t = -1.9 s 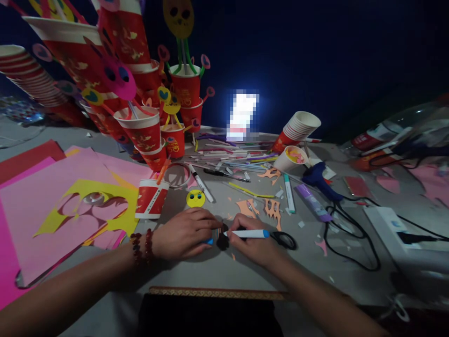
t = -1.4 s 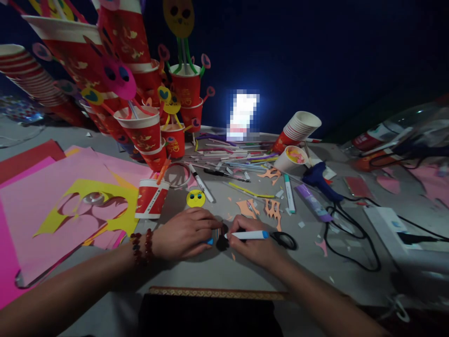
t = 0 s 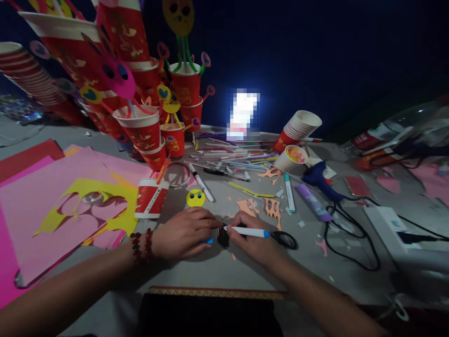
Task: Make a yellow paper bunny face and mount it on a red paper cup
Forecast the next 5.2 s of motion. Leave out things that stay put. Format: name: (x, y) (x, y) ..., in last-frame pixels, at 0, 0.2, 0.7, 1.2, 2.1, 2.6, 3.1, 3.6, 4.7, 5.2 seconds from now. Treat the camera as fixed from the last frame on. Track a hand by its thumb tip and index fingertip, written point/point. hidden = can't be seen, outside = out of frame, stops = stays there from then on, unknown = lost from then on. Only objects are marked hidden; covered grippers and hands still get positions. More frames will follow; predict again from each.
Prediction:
white marker with blue end: (250, 232) (251, 232) (250, 233) (250, 234) (250, 236) (261, 226) (267, 221) (285, 222) (320, 255) (279, 207)
blue marker cap: (210, 242) (210, 242) (210, 241) (210, 241) (209, 241) (209, 242) (210, 240) (211, 233) (265, 259) (280, 218)
left hand: (211, 246)/(216, 241) (211, 247)/(217, 241) (212, 247)/(216, 241) (211, 246)/(217, 241) (211, 244)/(216, 240) (211, 245)/(213, 242) (211, 243)/(212, 239) (215, 240)/(219, 238) (290, 274)/(269, 272) (205, 210)/(201, 183)
right hand: (230, 227)/(234, 233) (230, 227)/(233, 233) (231, 230)/(236, 235) (233, 233)/(235, 238) (233, 237)/(234, 241) (237, 223)/(242, 228) (243, 216)/(248, 219) (266, 218)/(263, 217) (294, 252)/(283, 259) (276, 204)/(266, 185)

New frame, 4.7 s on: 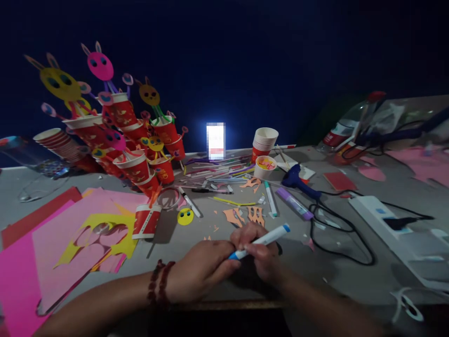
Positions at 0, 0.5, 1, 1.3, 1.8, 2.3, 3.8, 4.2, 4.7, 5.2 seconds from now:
white marker with blue end: (264, 241) (245, 209) (250, 198) stops
blue marker cap: (234, 256) (252, 220) (247, 215) (245, 212) stops
round yellow paper bunny face: (185, 216) (185, 216) (185, 216) (185, 216) (188, 218) (199, 235) (208, 221) stops
blue hot glue gun: (297, 181) (297, 181) (297, 181) (297, 181) (297, 181) (297, 181) (297, 181) (297, 181) (295, 178) (330, 169)
left hand: (241, 261)/(236, 267) (190, 224)/(184, 201) (183, 220)/(184, 200) (183, 222)/(181, 202) (181, 224)/(188, 203) (196, 247)/(201, 210) (204, 221)/(198, 224) (204, 224)/(199, 227) stops
right hand: (242, 241)/(243, 252) (244, 208)/(232, 193) (238, 219)/(229, 210) (198, 227)/(195, 223) (200, 224)/(194, 217) (211, 228)/(202, 219) (251, 195)/(249, 195) (304, 187)/(311, 178) (299, 187)/(298, 179) (330, 167)/(319, 168)

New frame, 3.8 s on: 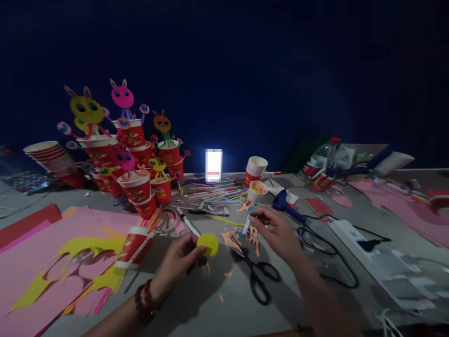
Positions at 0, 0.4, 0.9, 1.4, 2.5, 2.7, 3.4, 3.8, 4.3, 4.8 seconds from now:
round yellow paper bunny face: (208, 245) (207, 247) (208, 248) (207, 246) (202, 237) stops
blue hot glue gun: (284, 204) (284, 204) (283, 202) (311, 195) (225, 251) stops
right hand: (251, 218)/(248, 218) (292, 211)/(296, 203) (287, 211)/(285, 204) (311, 195)/(302, 195) (227, 260)/(228, 260) (228, 259)/(228, 260) (227, 261)/(231, 265) stops

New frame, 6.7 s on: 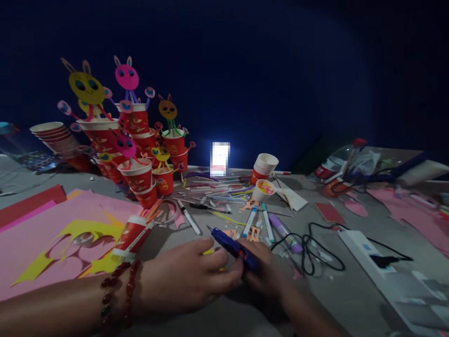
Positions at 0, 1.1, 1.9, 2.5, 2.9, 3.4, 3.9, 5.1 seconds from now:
round yellow paper bunny face: (209, 252) (217, 260) (212, 256) (205, 236) (202, 237) stops
left hand: (223, 284)/(237, 272) (220, 276)/(228, 265) (217, 276)/(226, 270) (206, 237)/(197, 240) (203, 238)/(195, 243) (202, 238)/(194, 245) stops
right hand: (239, 262)/(232, 254) (235, 256)/(229, 248) (237, 254)/(230, 240) (242, 255)/(236, 240) (237, 257)/(231, 249) (237, 262)/(231, 245) (237, 260)/(231, 246) (235, 259)/(229, 251)

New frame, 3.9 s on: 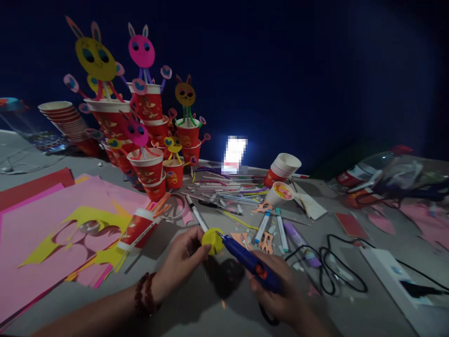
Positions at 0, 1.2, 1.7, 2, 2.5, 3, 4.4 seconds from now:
round yellow paper bunny face: (213, 242) (213, 241) (213, 240) (213, 240) (213, 240) (208, 237) (203, 227)
blue hot glue gun: (251, 263) (251, 263) (252, 260) (253, 260) (252, 262) (263, 252) (315, 227)
left hand: (213, 243)/(203, 249) (212, 242)/(204, 251) (210, 241)/(203, 250) (210, 242)/(203, 250) (209, 242)/(203, 251) (208, 240)/(201, 246) (204, 232)/(197, 233)
right hand: (252, 272)/(246, 255) (251, 272)/(244, 261) (253, 270)/(247, 254) (254, 271)/(249, 255) (252, 272)/(249, 255) (263, 264)/(258, 250) (217, 273)/(215, 274)

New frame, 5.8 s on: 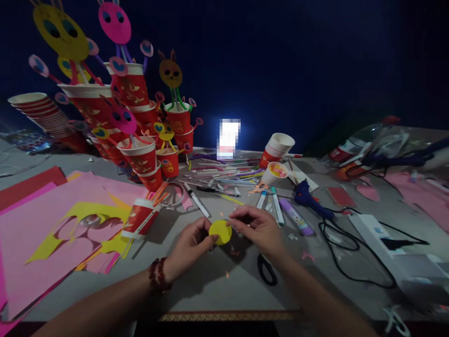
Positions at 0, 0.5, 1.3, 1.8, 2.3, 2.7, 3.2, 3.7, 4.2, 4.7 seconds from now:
right hand: (230, 220)/(230, 217) (231, 219)/(229, 220) (228, 224)/(228, 215) (228, 223)/(229, 215) (229, 222)/(229, 214) (229, 223)/(229, 214) (229, 224)/(230, 213) (229, 224)/(230, 213) (229, 227)/(228, 215) (227, 231)/(224, 220)

